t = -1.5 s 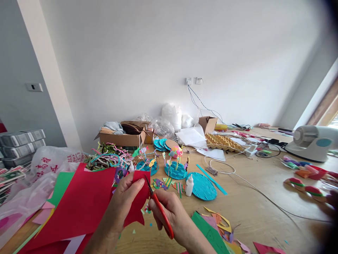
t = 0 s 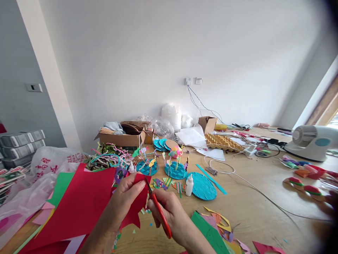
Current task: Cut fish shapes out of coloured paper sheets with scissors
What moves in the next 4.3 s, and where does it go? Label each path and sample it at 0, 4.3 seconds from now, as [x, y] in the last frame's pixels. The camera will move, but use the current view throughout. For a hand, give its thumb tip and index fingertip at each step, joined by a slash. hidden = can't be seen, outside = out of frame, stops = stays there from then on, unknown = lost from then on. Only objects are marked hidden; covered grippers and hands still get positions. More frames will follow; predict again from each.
small piece of red paper: [135, 198] [123, 184]
left hand: [147, 181]/[147, 189] [140, 178]/[140, 175]

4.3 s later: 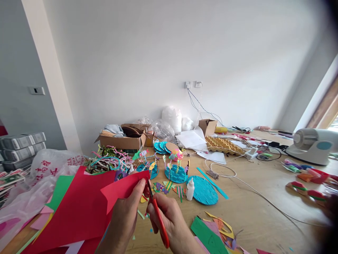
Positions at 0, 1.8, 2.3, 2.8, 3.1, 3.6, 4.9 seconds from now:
small piece of red paper: [124, 188] hidden [122, 181] [122, 180] [123, 177] [125, 178] [126, 179]
right hand: [146, 201]/[154, 219] [146, 207]/[154, 221] [146, 209]/[154, 222] [144, 209]/[154, 222] [142, 207]/[151, 222] stops

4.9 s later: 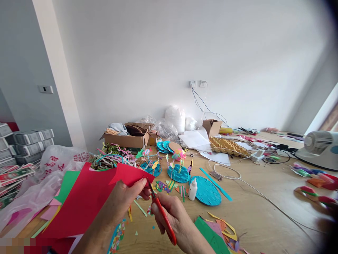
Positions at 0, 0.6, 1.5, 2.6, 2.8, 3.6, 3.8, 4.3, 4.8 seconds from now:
left hand: [147, 178]/[149, 188] [144, 177]/[146, 184] [144, 178]/[147, 187] [144, 176]/[146, 190] [144, 177]/[145, 190] [143, 179]/[142, 190] [144, 179]/[142, 190] [145, 178]/[146, 190] [146, 179]/[147, 191]

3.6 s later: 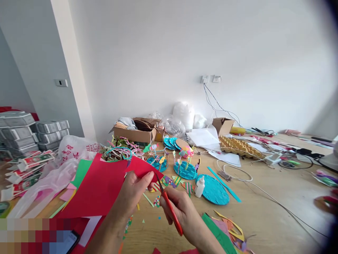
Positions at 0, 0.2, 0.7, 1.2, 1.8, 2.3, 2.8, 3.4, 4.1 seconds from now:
right hand: [156, 197]/[168, 210] [157, 197]/[166, 211] [160, 193]/[168, 213] [159, 193]/[167, 212] [159, 196]/[165, 209] [157, 197]/[162, 209] [157, 195]/[165, 208] [158, 197]/[161, 208] [157, 196]/[167, 209]

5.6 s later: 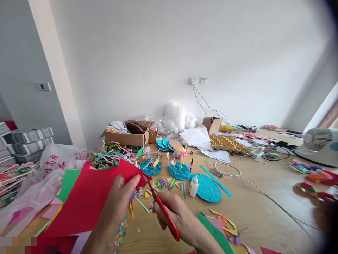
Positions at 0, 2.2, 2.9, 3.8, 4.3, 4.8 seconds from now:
red-handled scissors: [163, 210] hidden [174, 187] [159, 212] [160, 210] [161, 209]
small piece of red paper: [132, 173] [132, 175] [141, 180] [132, 174] stops
left hand: [139, 174]/[137, 184] [141, 176]/[138, 186] [148, 181]/[148, 188] [139, 176]/[140, 183] [141, 176]/[142, 184] [141, 176]/[143, 184]

